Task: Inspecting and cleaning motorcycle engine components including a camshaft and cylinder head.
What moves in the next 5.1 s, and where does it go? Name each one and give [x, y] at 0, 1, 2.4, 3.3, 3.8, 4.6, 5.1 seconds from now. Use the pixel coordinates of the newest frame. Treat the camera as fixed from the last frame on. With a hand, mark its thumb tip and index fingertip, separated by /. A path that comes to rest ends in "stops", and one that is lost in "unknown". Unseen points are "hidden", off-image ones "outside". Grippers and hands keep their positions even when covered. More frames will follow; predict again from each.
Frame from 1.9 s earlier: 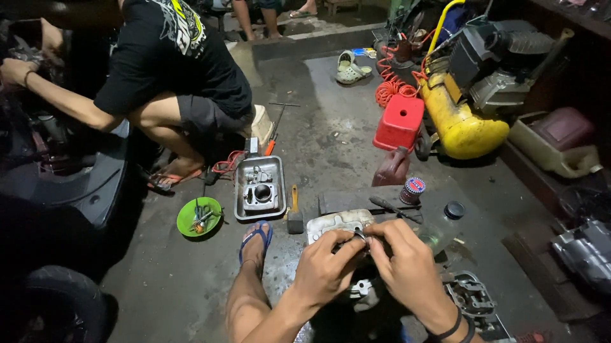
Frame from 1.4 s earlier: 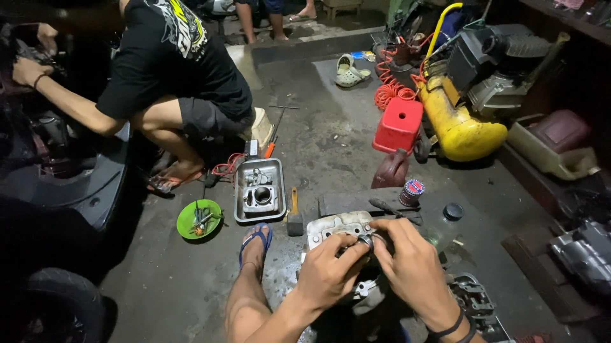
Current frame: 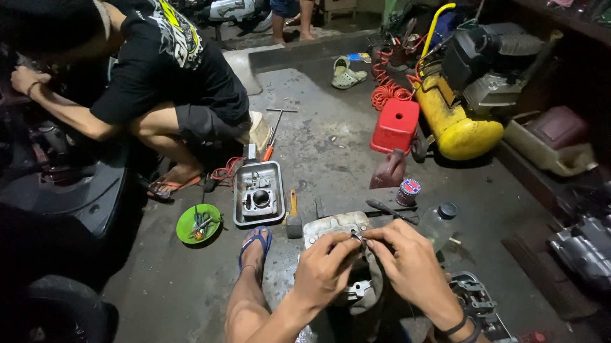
steel camshaft: [351, 242] [368, 269] [360, 263] [361, 262] [335, 241] [339, 238] [337, 249]
grey-green rag: [372, 284] [387, 297] [382, 299] [378, 303] [382, 292] [370, 291] [365, 294]
left hand: [356, 255]/[356, 241] [374, 279]/[377, 280] [361, 275]/[363, 275] [360, 275]/[365, 274] [340, 252]/[331, 238] [325, 240]/[334, 237] [347, 254]/[337, 242]
right hand: [373, 245]/[367, 237] [375, 244]/[368, 237] [370, 247]/[366, 241] [371, 246]/[367, 243] [384, 246]/[383, 235] [370, 246]/[366, 234] [370, 253]/[363, 232]

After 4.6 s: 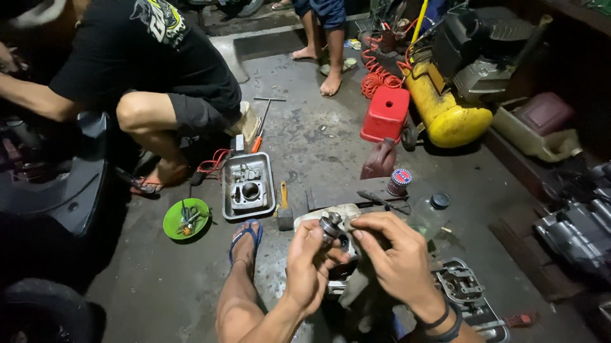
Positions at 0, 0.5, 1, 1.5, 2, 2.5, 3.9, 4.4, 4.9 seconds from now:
steel camshaft: [329, 228] [327, 239] [331, 244] [329, 238] [329, 243] [334, 253] [322, 243] [324, 231] [325, 234]
grey-green rag: [361, 281] [356, 284] [355, 288] [358, 289] [361, 290] [363, 294] [370, 284] [367, 290] [365, 286]
left hand: [315, 230]/[324, 227] [337, 244]/[327, 232] [345, 251]/[329, 234] [343, 244]/[329, 230] [345, 249]/[327, 232] [353, 255]/[336, 236] [327, 253]/[321, 233] [312, 229]/[320, 234] [326, 235]/[325, 231]
right hand: [360, 236]/[356, 224] [361, 243]/[353, 221] [356, 245]/[355, 233] [358, 240]/[358, 232] [362, 246]/[363, 238] [366, 248]/[363, 237] [391, 224]/[393, 215] [378, 230]/[379, 220] [362, 243]/[361, 229]

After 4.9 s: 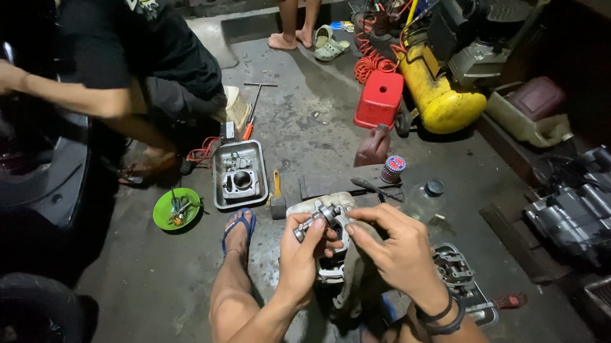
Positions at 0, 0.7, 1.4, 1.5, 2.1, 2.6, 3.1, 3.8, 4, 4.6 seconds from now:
steel camshaft: [316, 222] [302, 219] [303, 217] [300, 215] [296, 220] [280, 202] [296, 203] [304, 206] [306, 204] [313, 209]
grey-green rag: [357, 274] [337, 274] [330, 284] [329, 286] [336, 285] [361, 267] [362, 268] [351, 271] stops
left hand: [318, 223]/[316, 220] [304, 224]/[302, 215] [306, 219]/[303, 213] [302, 219]/[298, 211] [304, 229]/[294, 211] [264, 209]/[276, 209] [292, 210]/[296, 203] [313, 215]/[302, 201] [311, 209]/[308, 197] [321, 215]/[314, 202]
right hand: [354, 231]/[353, 217] [358, 237]/[353, 222] [340, 267]/[342, 257] [344, 272]/[350, 264] [338, 261]/[334, 254] [396, 223]/[388, 211] [396, 221]/[394, 208] [369, 227]/[363, 217] [366, 233]/[358, 223] [358, 238]/[352, 223]

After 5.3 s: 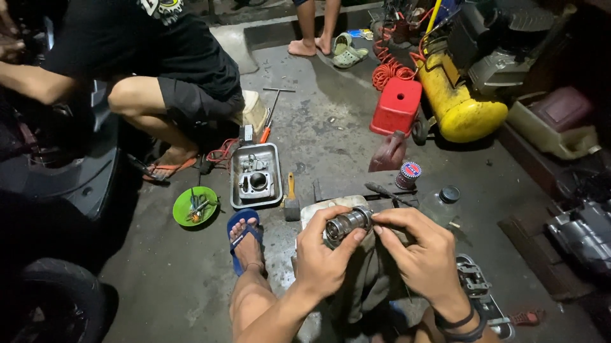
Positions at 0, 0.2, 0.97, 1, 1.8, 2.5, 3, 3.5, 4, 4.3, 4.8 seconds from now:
steel camshaft: [347, 225] [351, 233] [369, 252] [369, 252] [390, 223] [361, 258] [367, 280] [369, 274] [375, 274] [374, 259] [364, 230]
grey-green rag: [365, 280] [373, 275] [382, 288] [383, 288] [386, 285] [373, 295] [356, 308] [351, 299] [353, 290] [366, 295] [363, 281]
left hand: [360, 234]/[349, 212] [365, 243]/[354, 218] [382, 270]/[377, 237] [382, 270]/[377, 237] [389, 260]/[382, 255] [361, 239]/[363, 237] [364, 246]/[365, 247] [365, 249]/[367, 244] [368, 248]/[373, 238] [362, 234]/[365, 226] [344, 222]/[343, 215]
right hand: [380, 232]/[378, 220] [383, 230]/[380, 206] [393, 221]/[383, 230] [393, 221]/[381, 232] [422, 203]/[394, 218] [393, 232]/[376, 222] [377, 241]/[374, 237] [372, 236]/[375, 237] [371, 229]/[369, 220] [378, 209]/[370, 208] [359, 240]/[370, 209]

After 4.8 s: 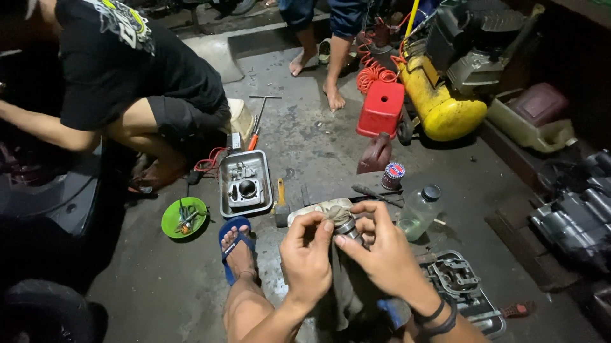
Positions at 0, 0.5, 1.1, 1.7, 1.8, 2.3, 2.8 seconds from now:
steel camshaft: [349, 233] [349, 229] [353, 242] [343, 224] [344, 227] [343, 237] [340, 226]
grey-green rag: [349, 284] [340, 285] stops
right hand: [344, 243]/[355, 212] [343, 237]/[355, 212] [358, 231]/[349, 221] [339, 240]/[344, 226] [338, 242]/[337, 231] [346, 239]/[339, 226] [342, 237]/[345, 219]

